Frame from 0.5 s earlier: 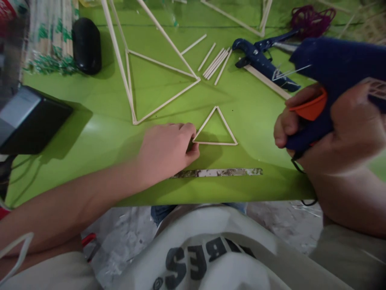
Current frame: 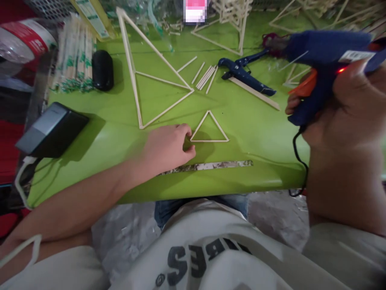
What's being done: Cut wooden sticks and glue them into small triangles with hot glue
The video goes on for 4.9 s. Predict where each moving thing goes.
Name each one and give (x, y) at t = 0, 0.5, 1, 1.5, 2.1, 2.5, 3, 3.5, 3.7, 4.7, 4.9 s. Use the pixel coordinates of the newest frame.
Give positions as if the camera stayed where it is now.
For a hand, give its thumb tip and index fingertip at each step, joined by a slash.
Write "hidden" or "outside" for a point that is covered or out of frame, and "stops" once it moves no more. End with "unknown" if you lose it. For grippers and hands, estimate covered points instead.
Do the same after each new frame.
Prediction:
blue hot glue gun: (326, 60) (328, 120) (317, 119) (326, 122) stops
left hand: (191, 147)/(188, 139) (193, 148)/(189, 141) (200, 147)/(192, 135) (200, 140)/(202, 123) (200, 139)/(202, 125) (199, 139)/(203, 125) (200, 139)/(202, 125) stops
right hand: (344, 57)/(314, 78) (343, 115)/(332, 128) (319, 113)/(317, 116) (218, 143)/(224, 130) (218, 139)/(218, 132) stops

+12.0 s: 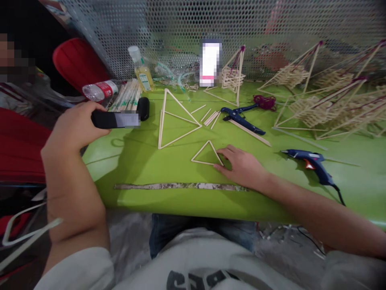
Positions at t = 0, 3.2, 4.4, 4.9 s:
black power bank: (116, 120) (118, 132) stops
left hand: (110, 126)/(105, 110) (203, 182)/(203, 161) (192, 144)/(192, 144) (202, 158)/(198, 155)
right hand: (216, 164)/(217, 153) (216, 168)/(217, 155) (217, 161)/(217, 163) (216, 162)/(217, 166)

